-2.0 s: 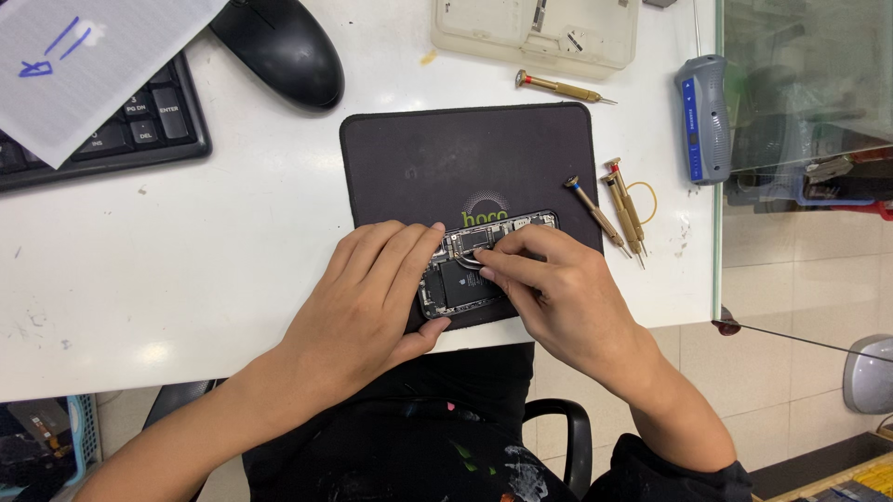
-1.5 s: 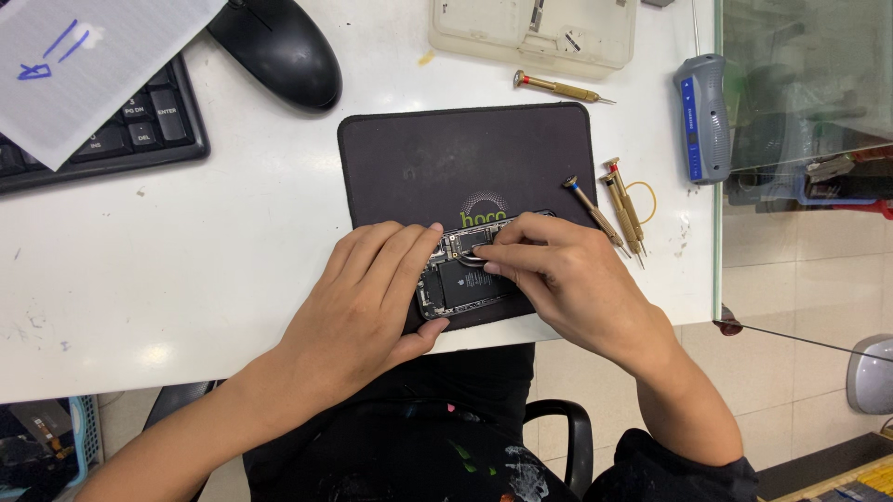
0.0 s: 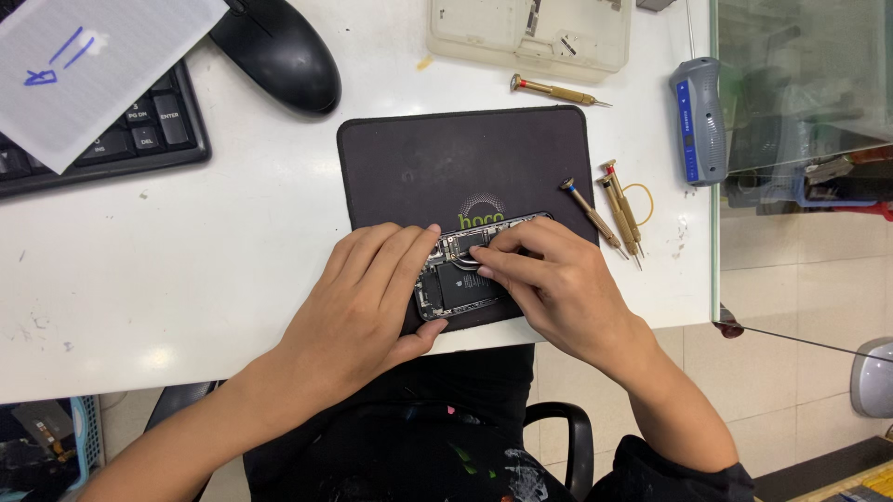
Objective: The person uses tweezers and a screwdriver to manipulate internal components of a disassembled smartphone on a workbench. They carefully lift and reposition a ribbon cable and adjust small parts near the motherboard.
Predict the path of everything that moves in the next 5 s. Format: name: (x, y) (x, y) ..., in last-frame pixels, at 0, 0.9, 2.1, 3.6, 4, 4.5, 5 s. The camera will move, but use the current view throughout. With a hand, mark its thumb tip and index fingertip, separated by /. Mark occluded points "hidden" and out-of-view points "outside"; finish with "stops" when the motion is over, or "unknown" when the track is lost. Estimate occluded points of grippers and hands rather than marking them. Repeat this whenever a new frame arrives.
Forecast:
curved silver tweezers: (479, 266) (477, 268) (553, 253) (608, 228) stops
left hand: (442, 332)/(431, 233) (441, 332)/(428, 234) (446, 331)/(439, 237) (449, 334)/(459, 232) (450, 334)/(454, 235) (450, 336)/(450, 230) (445, 339)/(438, 224)
right hand: (486, 272)/(471, 251) (483, 275)/(471, 253) (545, 254)/(549, 228) (518, 274)/(522, 251) (492, 268)/(493, 254) (490, 270)/(491, 257) (523, 247)/(523, 235)

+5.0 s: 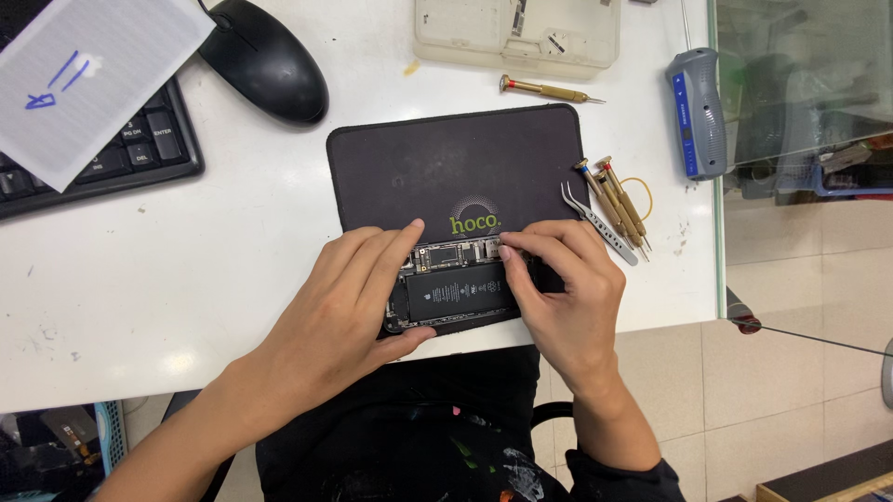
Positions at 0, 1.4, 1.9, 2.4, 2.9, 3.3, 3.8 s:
left hand: (429, 343)/(416, 228) (418, 347)/(409, 239) (419, 342)/(397, 224) stops
right hand: (506, 249)/(505, 237) (464, 244)/(476, 242) (485, 253)/(485, 240) (472, 259)/(471, 247) (470, 255)/(464, 243) (470, 252)/(467, 242) (476, 253)/(473, 248)

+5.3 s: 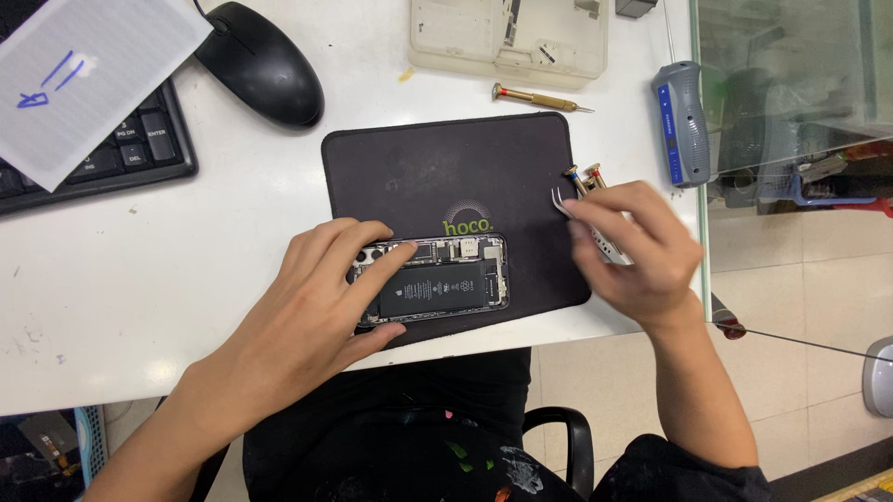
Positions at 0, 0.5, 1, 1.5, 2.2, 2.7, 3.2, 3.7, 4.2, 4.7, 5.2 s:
gold screwdriver with blue cap: (583, 190) (583, 190) (580, 195) (550, 179) (494, 211) hidden hidden hidden hidden hidden hidden
left hand: (401, 337)/(406, 246) (435, 326)/(436, 251) (437, 326)/(435, 227) (439, 328)/(436, 232) (441, 326)/(431, 228) (440, 324)/(429, 224) (433, 330)/(423, 227) stops
right hand: (579, 216)/(572, 202) (625, 214)/(625, 202) (571, 191)/(584, 187) (585, 151)/(579, 143) (464, 227)/(504, 171) (445, 240)/(470, 221) (455, 242)/(454, 228) (445, 246)/(456, 227) (454, 251)/(440, 227) (455, 249)/(434, 223) (454, 245)/(424, 203)

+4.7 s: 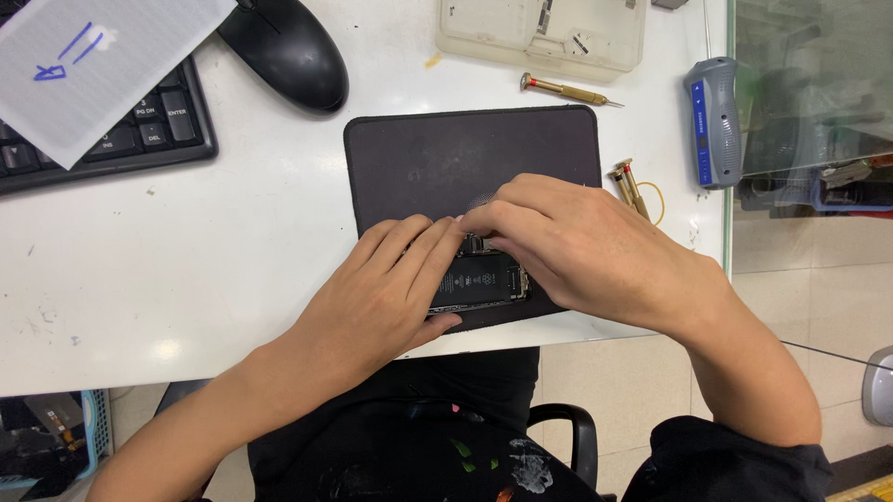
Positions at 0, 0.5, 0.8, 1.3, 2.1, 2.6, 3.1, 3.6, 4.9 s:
gold screwdriver with blue cap: hidden hidden hidden hidden (575, 210) (595, 197) (685, 232) (644, 239) (630, 210)
gold screwdriver with dark cap: (629, 198) (629, 198) (629, 198) (629, 198) (629, 198) (629, 198) (629, 198) (656, 203) (561, 235)
left hand: (458, 328)/(454, 227) (460, 329)/(454, 227) (457, 328)/(454, 227) (458, 328)/(460, 226) (473, 297)/(478, 210) (489, 246)/(473, 237) (489, 238)/(458, 233) (477, 236)/(470, 219) (476, 242)/(462, 225)
right hand: (492, 249)/(471, 221) (492, 245)/(466, 201) (490, 251)/(468, 197) (493, 251)/(473, 186) (547, 231)/(541, 153) (569, 209)/(583, 122) (668, 218)/(687, 217) (641, 211)/(648, 197) (528, 246)/(605, 182)

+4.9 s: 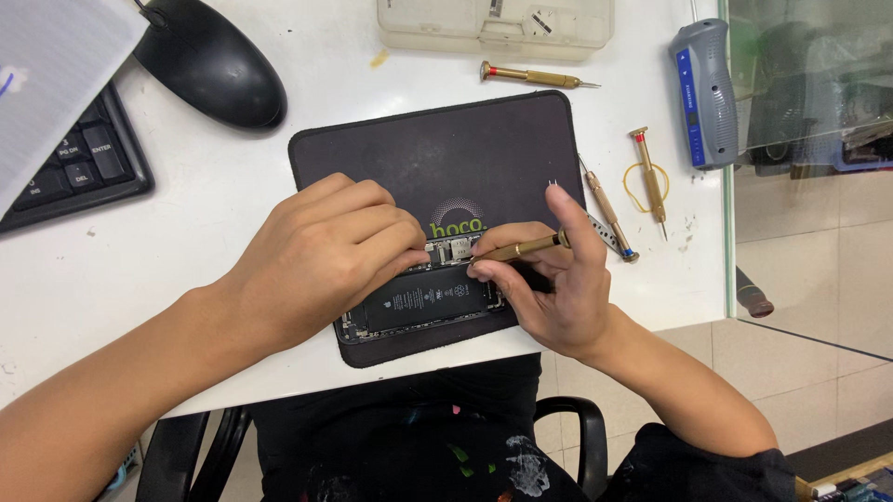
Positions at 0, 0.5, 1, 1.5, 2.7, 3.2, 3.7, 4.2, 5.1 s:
gold screwdriver with dark cap: (519, 250) (510, 254) hidden hidden (548, 220) (632, 240) (633, 243) (631, 243) (569, 258)
left hand: (426, 265)/(408, 248) (421, 271)/(405, 251) (417, 271)/(406, 253) (421, 267)/(407, 254) (467, 272)/(455, 258) (533, 113)/(524, 100) (556, 24)/(558, 22) (527, 119)/(529, 95) (400, 262)/(379, 259)
right hand: (489, 260)/(551, 195) (473, 261)/(520, 210) (492, 291)/(464, 279) (484, 288)/(429, 234) (529, 235)/(559, 150) (624, 242)/(681, 185) (627, 244)/(693, 193) (629, 240)/(689, 190) (565, 256)/(610, 205)

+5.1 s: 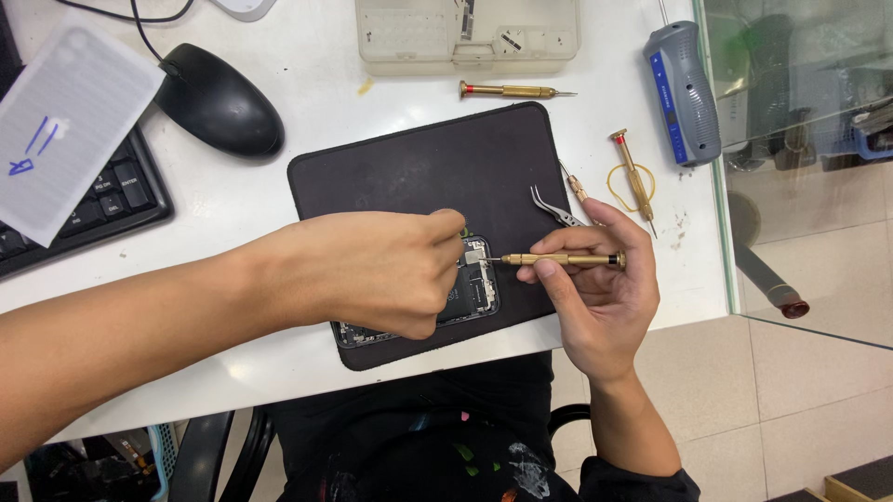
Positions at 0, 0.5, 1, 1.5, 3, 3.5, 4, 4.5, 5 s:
gold screwdriver with dark cap: (558, 259) (540, 262) (519, 265) (513, 258) (514, 257) (513, 267) stops
left hand: (388, 267)/(365, 264) (407, 252)/(399, 248) (422, 252)/(427, 249) (417, 249)/(434, 246) (414, 253)/(434, 247) (417, 254)/(438, 248) stops
right hand: (547, 256)/(586, 203) (517, 264)/(546, 208) (512, 267)/(525, 224) (512, 260)/(518, 224) (515, 257)/(517, 227) (519, 273)/(514, 264) (517, 273)/(512, 264) (516, 272)/(510, 261) (518, 267)/(513, 253)

